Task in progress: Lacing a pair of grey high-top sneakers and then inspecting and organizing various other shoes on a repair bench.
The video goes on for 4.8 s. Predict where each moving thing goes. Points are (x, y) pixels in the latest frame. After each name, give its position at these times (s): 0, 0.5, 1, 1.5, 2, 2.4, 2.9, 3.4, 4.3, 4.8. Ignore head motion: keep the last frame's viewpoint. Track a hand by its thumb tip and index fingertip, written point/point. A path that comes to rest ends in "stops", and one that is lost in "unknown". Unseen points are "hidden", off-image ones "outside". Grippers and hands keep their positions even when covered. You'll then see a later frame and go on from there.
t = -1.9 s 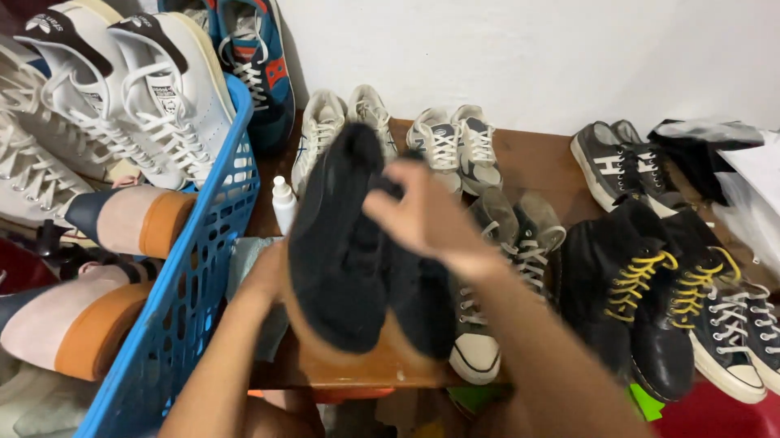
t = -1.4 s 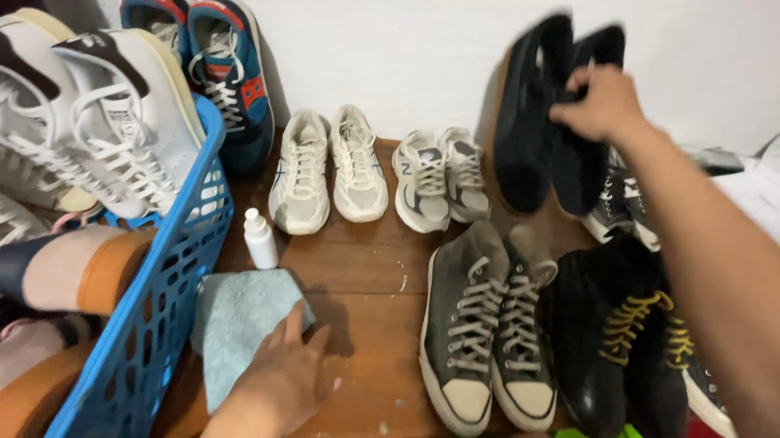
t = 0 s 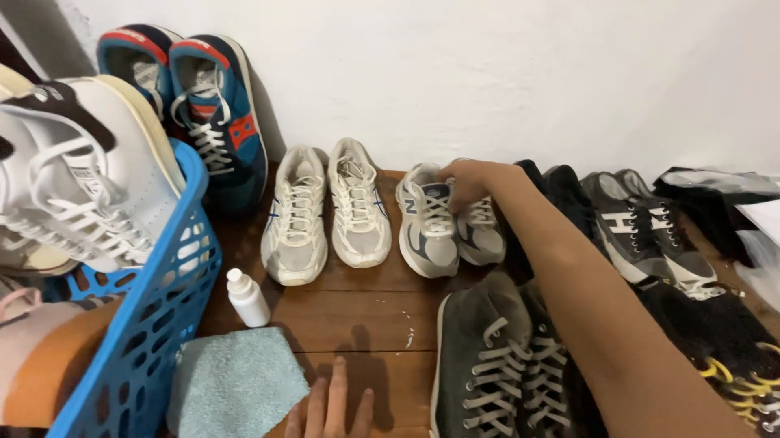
pair of grey New Balance sneakers: (451, 219) (476, 159) (347, 431) (350, 430) (354, 425) (351, 434) outside outside outside outside
left hand: (363, 396)/(353, 376) outside/(315, 394) (236, 413)/(249, 374) (371, 429)/(361, 346) (400, 423)/(373, 353) (351, 384)/(326, 322) (293, 344)/(304, 354) (308, 330)/(325, 333) (300, 337)/(330, 327) (314, 329)/(337, 320)
right hand: (450, 211)/(435, 182) (470, 158)/(470, 112) (334, 432)/(346, 363) (409, 373)/(386, 346) (402, 379)/(388, 362) (415, 333)/(423, 302) (392, 342)/(396, 319) (443, 382)/(426, 306) outside/(445, 342) (481, 412)/(441, 306)

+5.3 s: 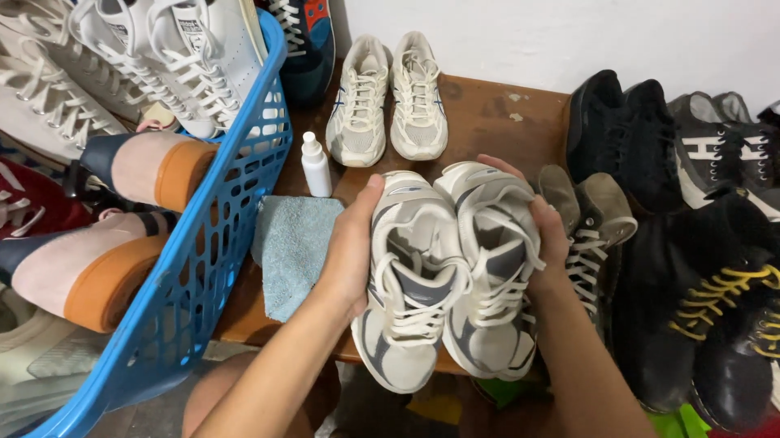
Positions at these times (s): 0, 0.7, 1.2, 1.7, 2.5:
pair of grey New Balance sneakers: (445, 274) (420, 274) stops
left hand: (385, 170)/(407, 190) (375, 165)/(393, 191) (377, 164)/(395, 193) (373, 166)/(390, 189) (374, 167)/(390, 189)
right hand: (537, 201)/(482, 150) (495, 181)/(468, 159) (497, 192)/(472, 170) (495, 195)/(467, 173) unknown

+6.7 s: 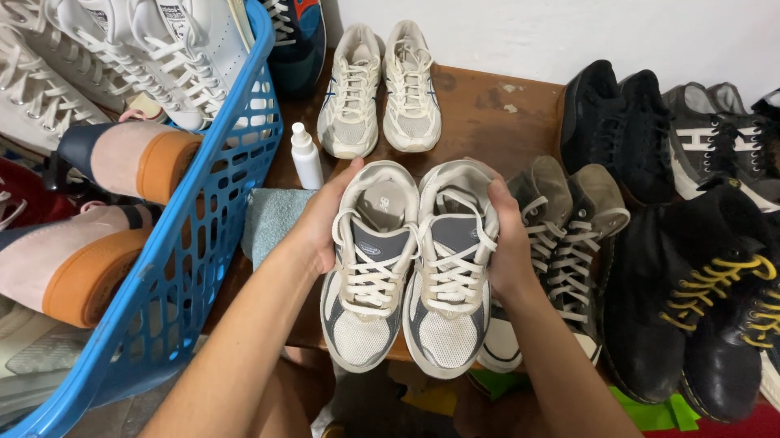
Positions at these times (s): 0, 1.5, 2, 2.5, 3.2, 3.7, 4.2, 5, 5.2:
pair of grey New Balance sneakers: (409, 266) (446, 52) (515, 98) (498, 95) (511, 96) stops
pair of white Asics running shoes: (379, 89) (379, 89) (379, 89) (379, 89) (388, 60) (387, 235) (370, 248) (371, 280) (374, 277)
left hand: (367, 155)/(387, 182) (338, 219)/(352, 216) (348, 232)/(364, 204) (352, 245)/(366, 199) (354, 224)/(365, 208) (305, 173)/(321, 174) (347, 205)/(306, 131) (344, 194)/(339, 214) (346, 211)/(328, 240)
right hand: (489, 180)/(460, 161) (455, 47)/(476, 36) (503, 83)/(515, 75) (494, 66)/(494, 62) (383, 70)/(393, 43) (385, 256)/(389, 241) (363, 280)/(368, 263) (414, 275)/(429, 235) (441, 263)/(461, 236)

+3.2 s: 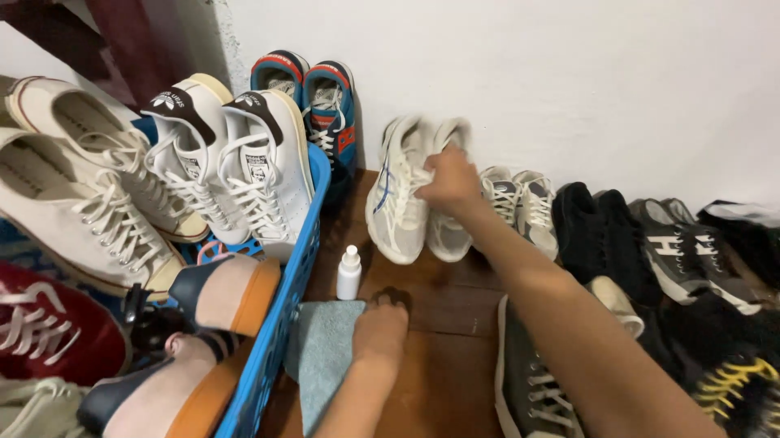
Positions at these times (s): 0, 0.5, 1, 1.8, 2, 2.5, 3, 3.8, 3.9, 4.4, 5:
pair of white Asics running shoes: (420, 190) (459, 358) (446, 373) (433, 400) (432, 396) (427, 404) (448, 397) (499, 369) (499, 371) (475, 360) (485, 382)
left hand: (385, 331)/(394, 315) (395, 307)/(392, 300) (445, 340)/(391, 268) (411, 317)/(393, 331) (409, 332)/(384, 358) (395, 326)/(382, 347) (405, 309)/(410, 309) (440, 282)/(460, 283) (440, 283)/(461, 284) (441, 283)/(449, 283) (487, 319)/(441, 282)
right hand: (418, 198)/(424, 177) (455, 379)/(460, 364) (432, 403)/(440, 387) (476, 394)/(488, 353) (497, 379)/(505, 348) (496, 395)/(496, 342) (495, 411)/(515, 314) (516, 404)/(588, 331) (514, 406)/(585, 331) (538, 368)/(526, 304) (570, 346)/(516, 314)

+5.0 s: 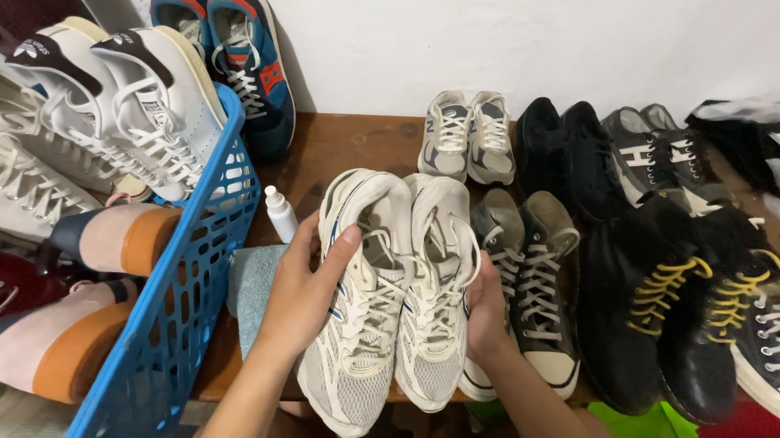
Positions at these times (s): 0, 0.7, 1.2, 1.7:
pair of white Asics running shoes: (390, 298) (394, 198) (367, 148) (371, 148)
left hand: (355, 231)/(336, 205) (337, 136)/(326, 156) (322, 96)/(330, 116) (333, 103)/(333, 118)
right hand: (483, 258)/(440, 235) (405, 182)/(452, 159) (393, 132)/(411, 122) (396, 132)/(409, 133)

